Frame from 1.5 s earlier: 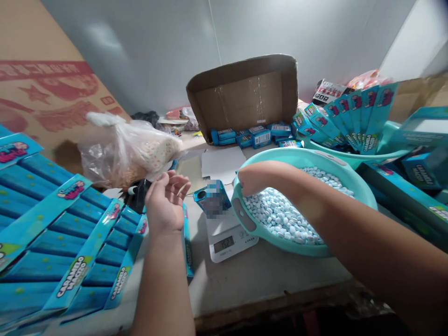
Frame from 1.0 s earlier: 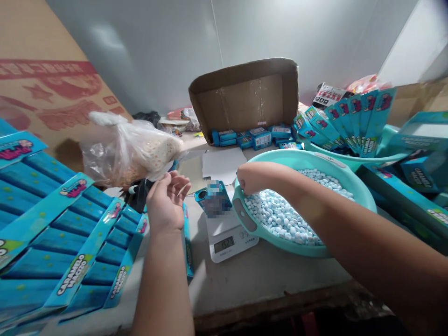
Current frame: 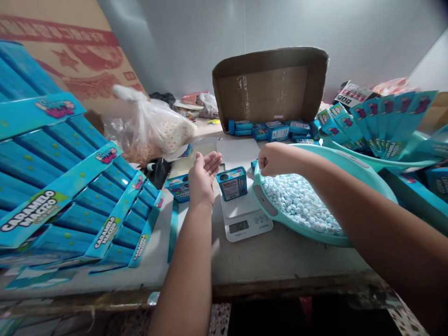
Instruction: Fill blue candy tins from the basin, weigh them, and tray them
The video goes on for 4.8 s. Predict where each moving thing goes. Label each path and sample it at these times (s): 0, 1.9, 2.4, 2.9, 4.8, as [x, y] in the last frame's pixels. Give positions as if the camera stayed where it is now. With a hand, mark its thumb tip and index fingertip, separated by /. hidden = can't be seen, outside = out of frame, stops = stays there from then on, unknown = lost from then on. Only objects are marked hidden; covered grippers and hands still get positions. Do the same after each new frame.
blue candy tin: [232, 184] [234, 182] [177, 190] [178, 202] [182, 199]
left hand: [197, 152]/[216, 154] [238, 189]/[237, 168] [162, 187]/[185, 187] [166, 187]/[172, 197] [172, 204]/[184, 177]

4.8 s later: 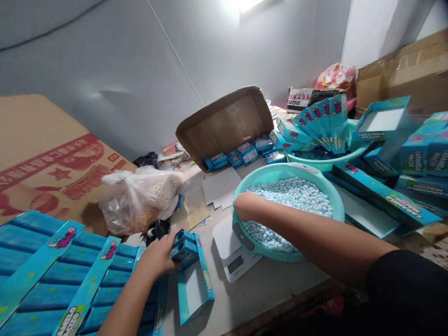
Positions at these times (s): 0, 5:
left hand: [176, 264]/[180, 233] [243, 194]/[225, 186]

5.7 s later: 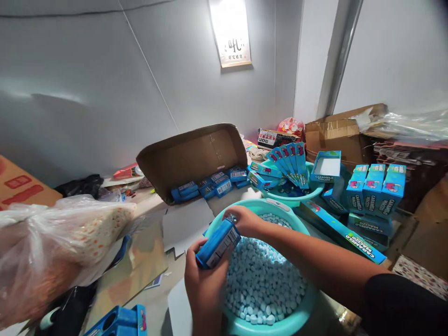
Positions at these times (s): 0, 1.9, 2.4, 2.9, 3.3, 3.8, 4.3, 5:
blue candy tin: [218, 244] [223, 237] [209, 236] [230, 238] [233, 242] stops
handful of light blue candies: hidden hidden [244, 221] [233, 197] [234, 207] [233, 210] [233, 212] [228, 214]
left hand: [230, 244]/[207, 240] [231, 242]/[218, 238] [225, 237]/[202, 232] [234, 246]/[227, 229] [240, 246]/[234, 232] stops

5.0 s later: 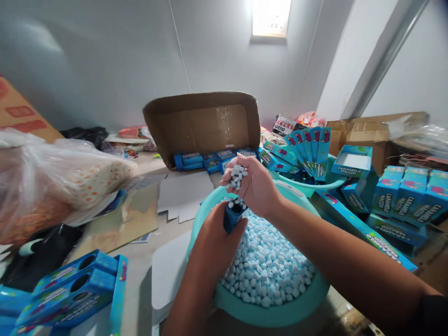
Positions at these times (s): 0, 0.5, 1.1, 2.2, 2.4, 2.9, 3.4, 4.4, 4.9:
handful of light blue candies: [237, 176] [230, 186] hidden hidden hidden hidden hidden hidden hidden
left hand: [242, 216]/[237, 206] [237, 214]/[233, 198] [235, 212]/[226, 198] [236, 215]/[231, 205] [224, 211]/[212, 194] unknown
right hand: [236, 153]/[232, 165] [236, 144]/[227, 178] [226, 181]/[240, 191] [215, 191]/[218, 193] [231, 177]/[242, 190] [244, 199]/[252, 203] [245, 199]/[253, 203] [240, 211]/[244, 210] [248, 239]/[248, 224]

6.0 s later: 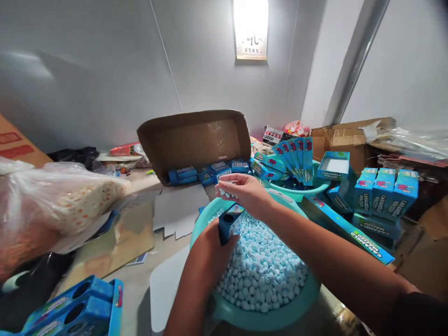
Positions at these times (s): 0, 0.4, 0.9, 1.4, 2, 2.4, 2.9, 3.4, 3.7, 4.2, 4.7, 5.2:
handful of light blue candies: [226, 192] [218, 198] [224, 199] [225, 201] [230, 202] [229, 201] [229, 204] hidden hidden hidden hidden hidden
left hand: [233, 233]/[229, 228] [233, 233]/[228, 230] [234, 232]/[227, 220] [234, 228]/[227, 211] [234, 228]/[229, 214] [234, 229]/[231, 213] [234, 229]/[229, 217] [234, 229]/[229, 216] [234, 229]/[226, 214] [234, 228]/[228, 219] [234, 228]/[227, 217] [230, 225]/[222, 218]
right hand: [217, 183]/[220, 180] [209, 191]/[214, 186] [208, 190]/[214, 188] [211, 186]/[217, 196] [219, 176]/[229, 198] [219, 174]/[226, 198] [220, 172]/[228, 199] [220, 173]/[229, 198] [220, 172]/[224, 197] [231, 159]/[228, 190] [223, 167]/[222, 194] [232, 160]/[227, 187]

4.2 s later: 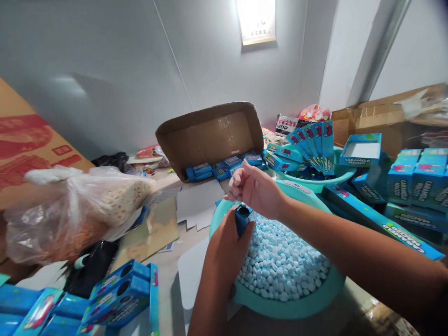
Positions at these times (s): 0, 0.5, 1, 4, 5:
blue candy tin: [243, 219] [243, 219] [241, 214] [189, 251] [189, 251]
blue candy tin: hidden hidden hidden [241, 217] [247, 210]
left hand: [249, 220]/[243, 211] [249, 219]/[242, 210] [245, 217]/[237, 210] [261, 209]/[227, 185] [254, 215]/[244, 202]
right hand: [241, 152]/[239, 183] [234, 160]/[234, 187] [242, 152]/[239, 180] [256, 240]/[252, 222] [266, 232]/[255, 216]

